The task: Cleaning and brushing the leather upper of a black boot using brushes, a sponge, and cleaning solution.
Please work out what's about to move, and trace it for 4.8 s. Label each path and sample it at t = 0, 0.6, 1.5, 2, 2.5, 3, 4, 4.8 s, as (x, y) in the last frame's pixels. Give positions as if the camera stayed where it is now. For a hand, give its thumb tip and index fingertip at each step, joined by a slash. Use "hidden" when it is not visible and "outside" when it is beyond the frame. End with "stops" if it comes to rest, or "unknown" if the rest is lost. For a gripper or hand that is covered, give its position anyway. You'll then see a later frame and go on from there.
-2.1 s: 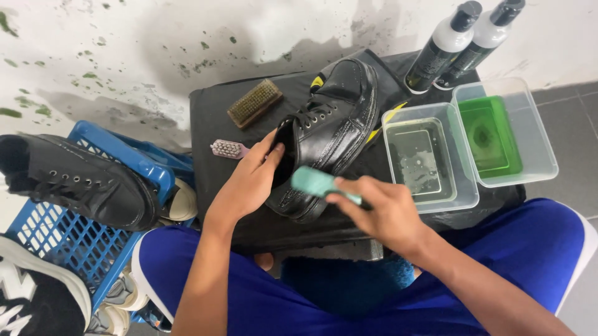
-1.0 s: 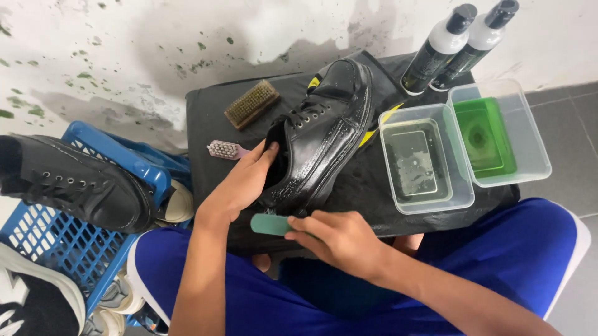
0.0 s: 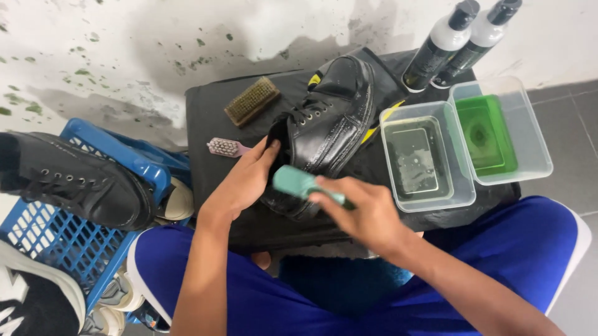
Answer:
teal handled brush: (308, 188) (333, 169) (329, 175) (332, 173) (347, 152) (331, 186) (337, 170) (336, 171)
left hand: (279, 139)/(284, 126) (276, 141)/(259, 112) (290, 158)/(297, 134) (296, 165)/(300, 141) (304, 167)/(310, 142) (310, 169)/(315, 145) (307, 172)/(308, 133) (308, 170)/(314, 144)
right hand: (314, 197)/(315, 184) (333, 178)/(335, 165) (334, 185)/(331, 169) (330, 186)/(332, 169) (347, 163)/(357, 158) (332, 192)/(341, 192) (337, 171)/(328, 186) (336, 171)/(327, 186)

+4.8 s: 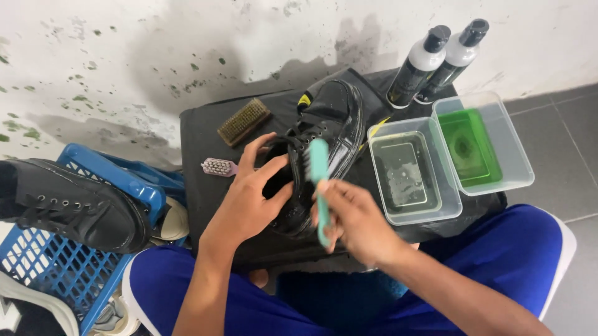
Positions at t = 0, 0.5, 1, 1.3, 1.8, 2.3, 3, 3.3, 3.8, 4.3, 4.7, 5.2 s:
black leather lace-up boot: (316, 151) (316, 149) (322, 154) (323, 153) (323, 153) (326, 154) (328, 152) (328, 151) (351, 149) (348, 145) stops
teal handled brush: (321, 187) (318, 197) (345, 157) (348, 158) (347, 174) (355, 162) (356, 175) (390, 148) (392, 150) (373, 172) (377, 171) (385, 156)
left hand: (295, 186)/(300, 161) (301, 187)/(301, 162) (305, 187)/(312, 161) (308, 188)/(316, 161) (310, 190)/(317, 164) (313, 188)/(320, 157) (318, 188)/(318, 168) (321, 189)/(313, 170) (344, 189)/(334, 163) (350, 179)/(342, 169) (354, 188)/(343, 170) (358, 193)/(349, 172)
right hand: (321, 187)/(314, 202) (314, 196)/(312, 214) (345, 152)/(337, 171) (348, 154)/(340, 180) (346, 167)/(344, 199) (357, 155)/(351, 173) (358, 170)/(348, 194) (393, 143)/(385, 158) (395, 152)/(390, 136) (375, 176)/(372, 161) (374, 178)/(372, 162) (379, 164)/(381, 147)

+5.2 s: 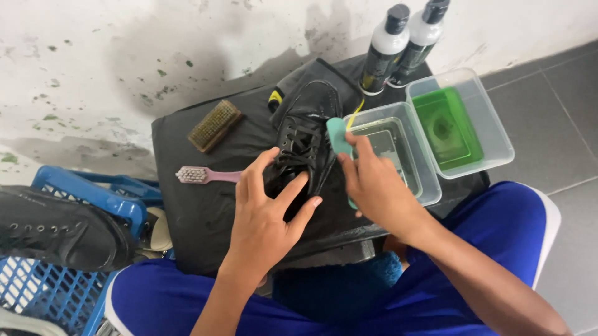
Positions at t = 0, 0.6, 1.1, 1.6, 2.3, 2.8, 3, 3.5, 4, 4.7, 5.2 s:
black leather lace-up boot: (303, 149) (298, 151) (299, 150) (296, 151) (293, 151) (289, 155) (283, 155) (284, 161) (285, 159) (272, 162) (271, 163)
teal handled brush: (345, 156) (341, 128) (337, 126) (330, 130) (348, 131) (338, 148) (335, 157) (341, 146) (338, 153) (322, 156) (328, 140)
left hand: (318, 198)/(307, 178) (317, 204)/(305, 181) (319, 206)/(306, 182) (319, 209)/(303, 183) (313, 203)/(296, 179) (291, 202)/(282, 170) (276, 193)/(279, 174) (251, 183)/(263, 184) (264, 163)/(273, 161) (229, 159)/(231, 157) (230, 160)/(233, 155)
right hand: (337, 166)/(341, 146) (351, 139)/(337, 118) (349, 134)/(335, 112) (339, 140)/(328, 113) (359, 139)/(349, 117) (341, 163)/(343, 140) (339, 176)/(341, 154) (345, 162)/(346, 139) (343, 169)/(343, 155) (325, 172)/(319, 151) (332, 150)/(326, 129)

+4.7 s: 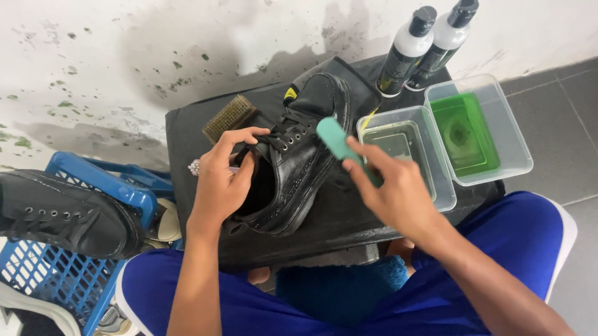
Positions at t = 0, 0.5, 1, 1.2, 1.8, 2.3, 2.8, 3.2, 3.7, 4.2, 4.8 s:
black leather lace-up boot: (297, 154) (296, 154) (290, 155) (294, 154) (290, 155) (289, 154) (287, 152) stops
teal handled brush: (347, 151) (354, 135) (319, 176) (337, 155) (339, 146) (345, 140) (361, 128) (349, 147) (355, 145) (327, 181) (352, 144)
left hand: (254, 148)/(258, 146) (254, 149)/(258, 144) (248, 148)/(253, 145) (252, 150)/(255, 144) (246, 150)/(249, 145) (243, 148)/(246, 143) (242, 147)/(242, 140) (236, 146)/(237, 141) (233, 143)/(235, 138) (230, 146)/(234, 140) (235, 151)/(241, 146)
right hand: (349, 167)/(344, 145) (358, 145)/(353, 124) (327, 192)/(318, 168) (345, 168)/(340, 146) (341, 159)/(341, 138) (351, 155)/(347, 132) (366, 141)/(363, 121) (352, 161)/(348, 140) (360, 156)/(357, 137) (337, 193)/(326, 173) (358, 159)/(354, 137)

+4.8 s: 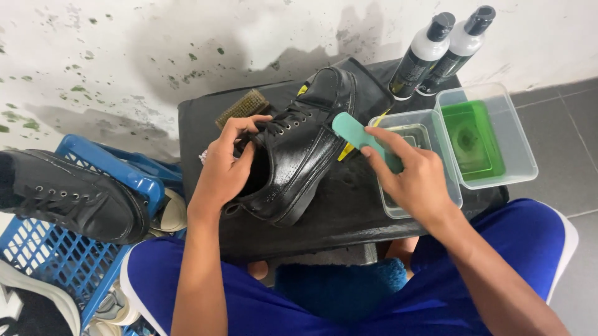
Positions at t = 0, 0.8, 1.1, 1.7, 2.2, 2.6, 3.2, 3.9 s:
teal handled brush: (365, 141) (370, 144) (375, 141) (367, 148) (349, 171) (335, 185) (298, 232) (295, 234)
right hand: (370, 156)/(368, 134) (373, 154)/(368, 135) (379, 153)/(372, 134) (370, 160)/(366, 138) (350, 180)/(345, 160) (339, 194)/(331, 175) (302, 242)/(294, 224) (302, 238)/(290, 224)

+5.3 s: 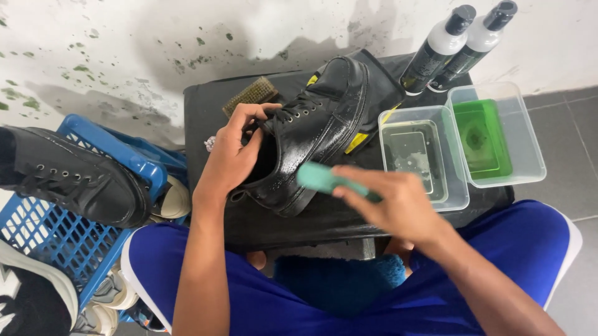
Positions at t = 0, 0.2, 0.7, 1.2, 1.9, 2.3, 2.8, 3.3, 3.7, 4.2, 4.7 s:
teal handled brush: (336, 183) (335, 185) (346, 174) (337, 184) (305, 197) (300, 198) (287, 211) (296, 201) (305, 189) (313, 173) (332, 141)
right hand: (341, 190)/(333, 173) (340, 198)/(332, 181) (350, 186)/(345, 166) (340, 192)/(333, 173) (313, 208)/(302, 187) (314, 209)/(305, 184) (303, 216)/(284, 202) (301, 210)/(291, 196) (315, 198)/(304, 178) (322, 187)/(311, 162) (339, 156)/(334, 132)

